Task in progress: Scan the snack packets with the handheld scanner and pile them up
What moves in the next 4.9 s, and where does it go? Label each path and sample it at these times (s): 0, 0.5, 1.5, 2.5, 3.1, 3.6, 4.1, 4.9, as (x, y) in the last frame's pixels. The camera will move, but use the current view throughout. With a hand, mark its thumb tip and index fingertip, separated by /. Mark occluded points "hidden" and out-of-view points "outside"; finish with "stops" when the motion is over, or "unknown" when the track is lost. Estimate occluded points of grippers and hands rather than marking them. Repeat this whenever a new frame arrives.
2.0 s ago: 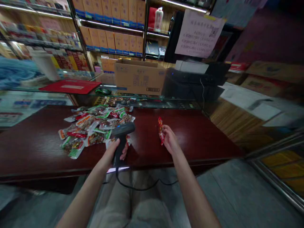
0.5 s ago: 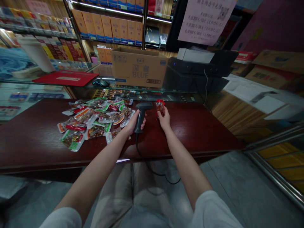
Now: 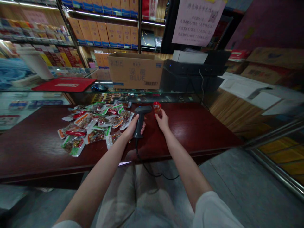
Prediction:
black handheld barcode scanner: (141, 118) (142, 119) (143, 118) (132, 125) (119, 118) (108, 118) (109, 118) (126, 119)
small red snack packet: (157, 109) (156, 109) (158, 109) (174, 117) (183, 120) stops
orange-topped clear snack packet: (127, 120) (127, 120) (127, 120) hidden hidden (125, 120) (129, 118) (148, 107)
left hand: (140, 113)/(146, 119) (141, 114)/(147, 119) (140, 115)/(149, 119) (129, 121)/(134, 133) (116, 112)/(122, 127) (105, 113)/(114, 120) (105, 113)/(115, 123) (124, 114)/(134, 119)
right hand: (156, 114)/(157, 109) (155, 115)/(156, 110) (155, 115)/(157, 109) (176, 118)/(178, 115) (184, 118)/(187, 115) (124, 124)/(130, 117) (133, 125)/(134, 120) (148, 117)/(150, 111)

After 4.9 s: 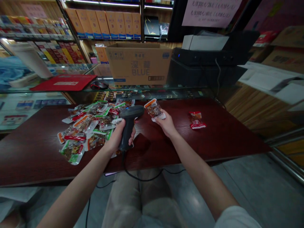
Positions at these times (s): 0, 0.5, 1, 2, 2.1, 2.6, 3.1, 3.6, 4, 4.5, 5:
black handheld barcode scanner: (129, 124) (134, 121) (136, 122) (119, 119) (119, 119) (114, 117) (114, 119) (128, 125) (142, 127) stops
orange-topped clear snack packet: (154, 110) (156, 110) (153, 111) (186, 115) (185, 116) (184, 119) stops
green-topped clear snack packet: hidden hidden hidden (131, 113) (131, 113) (131, 113) (135, 112) (165, 116) (162, 117) stops
left hand: (126, 119)/(138, 123) (131, 117)/(143, 121) (132, 118)/(143, 123) (114, 113)/(125, 127) (113, 113)/(125, 124) (110, 112)/(121, 124) (108, 114)/(122, 123) (124, 120)/(137, 125) (139, 122)/(149, 129) stops
right hand: (154, 118)/(156, 111) (153, 118)/(157, 112) (152, 120)/(156, 113) (186, 118)/(192, 115) (187, 118)/(193, 116) (146, 114)/(150, 109) (136, 117)/(140, 112) (163, 119)/(169, 115) (158, 120)/(163, 114) stops

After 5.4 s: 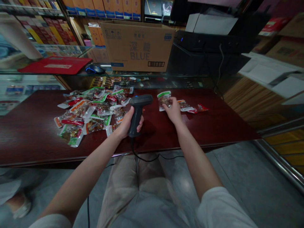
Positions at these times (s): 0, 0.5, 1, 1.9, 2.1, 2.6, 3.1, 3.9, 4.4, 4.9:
black handheld barcode scanner: (138, 111) (115, 102) (104, 103) (121, 99) (139, 102) (140, 107) (138, 105) (112, 93) (108, 92) (113, 94)
green-topped clear snack packet: (164, 100) (189, 99) stops
orange-topped clear snack packet: (119, 114) (119, 114) (119, 114) (155, 94) (169, 95) (165, 95) (167, 94) (183, 99) stops
green-topped clear snack packet: hidden hidden hidden hidden (119, 95) (119, 95) (119, 95) (119, 95) (119, 97) (147, 89)
left hand: (134, 106)/(144, 114) (110, 93)/(117, 111) (99, 95)/(109, 113) (119, 90)/(128, 103) (138, 94)/(147, 104) (139, 100)/(146, 108) (136, 98)/(143, 109) (109, 83)/(117, 96) (105, 85)/(112, 102) (110, 85)/(118, 98)
right hand: (163, 105)/(168, 100) (188, 102)/(190, 101) (134, 109)/(137, 106) (157, 95)/(162, 92) (170, 94)/(175, 92) (166, 97)/(171, 94) (168, 96)/(173, 92) (169, 96)/(172, 89) (120, 99)/(126, 95) (149, 97)/(155, 93)

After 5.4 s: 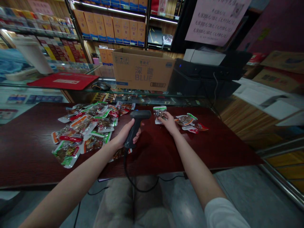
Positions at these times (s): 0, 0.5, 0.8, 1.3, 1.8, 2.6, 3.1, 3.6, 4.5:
black handheld barcode scanner: (136, 125) (135, 124) (135, 124) (135, 121) (148, 109) (123, 117) (133, 124) (135, 125) hidden
green-topped clear snack packet: (160, 115) (157, 116) (159, 114) (182, 116) (178, 117) (175, 117) stops
orange-topped clear snack packet: (121, 153) (121, 153) (121, 153) (121, 153) (121, 153) (146, 118) (150, 117) (150, 119) (173, 114)
left hand: (136, 119)/(144, 124) (136, 119)/(142, 124) (135, 117)/(142, 123) (135, 115)/(141, 121) (149, 101)/(152, 107) (123, 111)/(130, 117) (133, 118)/(139, 123) (136, 120)/(141, 126) unknown
right hand: (158, 117)/(160, 114) (156, 119)/(157, 115) (159, 117)/(161, 111) (181, 116)/(186, 115) (181, 115)/(187, 108) (150, 120)/(153, 119) (153, 116)/(157, 115) (151, 120)/(154, 114) (178, 114)/(177, 110)

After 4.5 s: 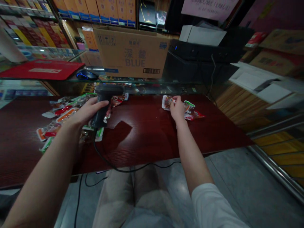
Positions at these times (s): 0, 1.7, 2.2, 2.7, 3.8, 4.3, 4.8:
black handheld barcode scanner: hidden (98, 105) (99, 106) (98, 107) (134, 106) (133, 108) (120, 99)
orange-topped clear snack packet: (169, 103) (165, 106) (162, 106) stops
red-edged snack packet: (105, 103) (105, 103) (105, 103) (125, 105) (159, 101) (154, 103) (169, 101)
right hand: (174, 102)/(173, 99) (172, 105)/(171, 104) (165, 103)/(164, 100) (127, 105)/(131, 96) (160, 101)/(162, 99) (155, 103)/(156, 101) (175, 101)/(178, 95)

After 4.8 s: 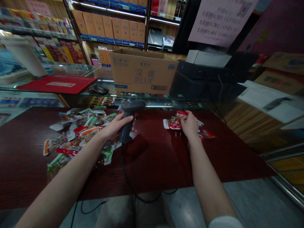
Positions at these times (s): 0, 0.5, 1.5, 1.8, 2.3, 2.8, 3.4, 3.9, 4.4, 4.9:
black handheld barcode scanner: (129, 117) (118, 115) (132, 118) (143, 123) (147, 132) (146, 131) (145, 130) (145, 131) (147, 132) (148, 132)
red and clear snack packet: hidden hidden (172, 116) (175, 117) (175, 120) (177, 121) (174, 121) stops
left hand: (135, 117)/(132, 119) (118, 105)/(124, 114) (131, 111)/(138, 120) (143, 112)/(149, 122) (146, 123)/(153, 132) (145, 122)/(152, 131) (145, 122)/(152, 130) (144, 121)/(152, 130) (146, 124)/(153, 132) (148, 125)/(153, 133)
right hand: (183, 119)/(185, 112) (161, 114)/(161, 110) (173, 125)/(177, 115) (175, 126)/(178, 114) (178, 118)/(175, 116) (174, 123)/(178, 117) (164, 127)/(174, 116) (175, 121)/(177, 120) (172, 122)/(176, 118) (172, 122)/(174, 120)

